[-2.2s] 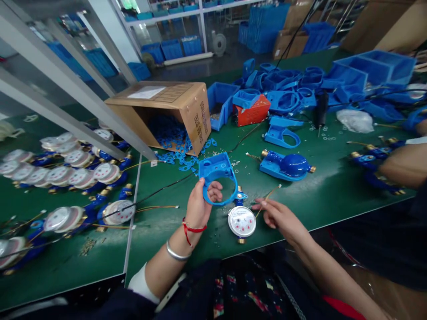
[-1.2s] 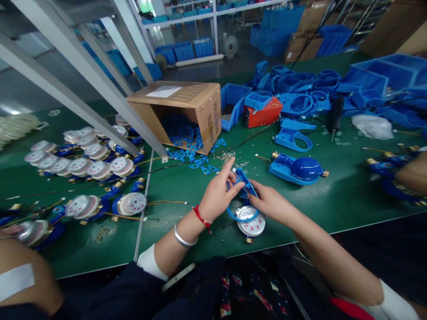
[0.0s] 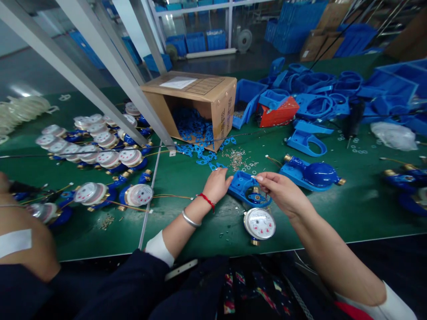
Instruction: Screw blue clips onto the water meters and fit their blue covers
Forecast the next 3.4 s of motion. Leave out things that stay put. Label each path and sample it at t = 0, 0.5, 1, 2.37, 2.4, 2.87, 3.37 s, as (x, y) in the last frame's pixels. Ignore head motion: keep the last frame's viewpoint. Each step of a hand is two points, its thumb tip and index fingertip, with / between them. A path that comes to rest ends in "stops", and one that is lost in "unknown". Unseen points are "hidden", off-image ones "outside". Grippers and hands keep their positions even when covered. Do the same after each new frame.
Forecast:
blue plastic meter cover: (248, 188) (253, 188) (256, 187) (259, 194) (259, 194) (261, 198) hidden
left hand: (236, 178)/(234, 173) (238, 181)/(239, 185) (242, 182)/(243, 164) (250, 191)/(249, 174) (250, 191)/(249, 174) (243, 187)/(248, 168) (261, 175)/(263, 173)
right hand: (256, 178)/(255, 183) (264, 177)/(263, 180) (269, 184)/(269, 186) (278, 183)/(274, 181) (279, 184)/(274, 180) (282, 195)/(276, 196) unknown

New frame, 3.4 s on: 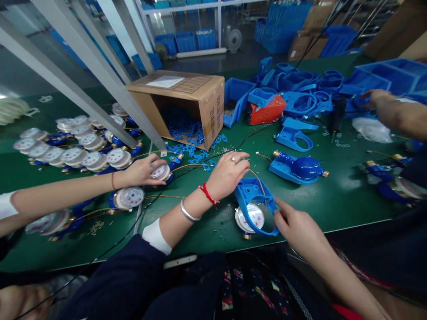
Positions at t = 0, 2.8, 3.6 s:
blue plastic meter cover: hidden (323, 169) (331, 163)
blue water meter with white dial: (250, 218) (326, 160) (342, 158)
blue water meter with white dial: (162, 172) (155, 177) (233, 203)
left hand: (249, 171)/(251, 168) (168, 174)/(167, 164) (246, 215)/(238, 193)

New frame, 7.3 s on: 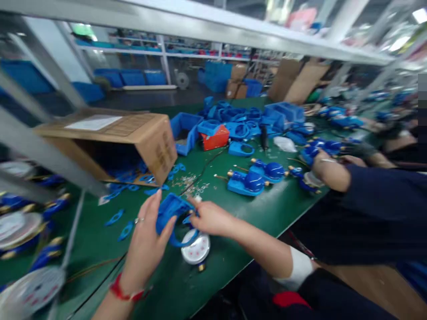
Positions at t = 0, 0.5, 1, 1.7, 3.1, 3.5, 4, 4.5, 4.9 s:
blue plastic meter cover: (177, 219) (177, 221) (171, 218) (178, 216) (200, 205) (200, 206) (197, 206) (189, 207) (193, 224)
right hand: (193, 216)/(189, 204) (178, 212)/(174, 217) (175, 216)/(175, 219) (190, 208)/(191, 211) (213, 191)/(211, 194) (209, 193)/(206, 199) (210, 196)/(208, 194) (208, 200)/(205, 188) (211, 215)/(210, 214)

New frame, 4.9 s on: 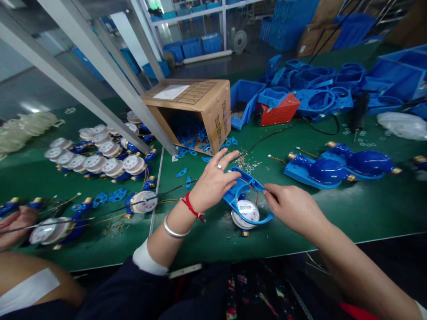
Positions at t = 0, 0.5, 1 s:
left hand: (235, 181)/(243, 176) (236, 185)/(229, 169) (233, 184)/(234, 171)
right hand: (266, 193)/(262, 192) (259, 209)/(257, 204) (255, 191)/(254, 177)

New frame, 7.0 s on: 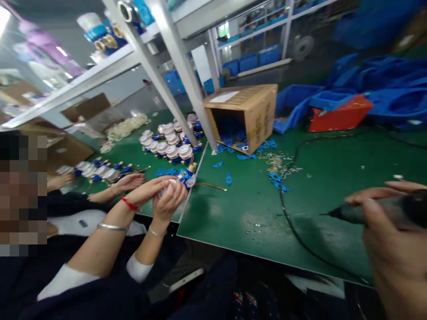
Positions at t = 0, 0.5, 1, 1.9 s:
blue water meter with white dial: hidden (258, 217) (272, 207) (269, 208)
black and grey electric screwdriver: hidden (400, 207) (325, 165) (287, 149)

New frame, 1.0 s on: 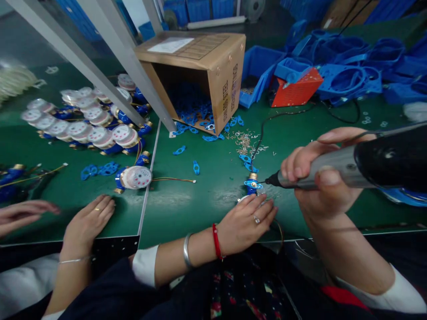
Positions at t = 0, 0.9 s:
black and grey electric screwdriver: (354, 165) (286, 137)
left hand: (272, 237)/(277, 211) (266, 224)/(276, 209)
right hand: (314, 174)/(333, 145) (253, 170)/(248, 130)

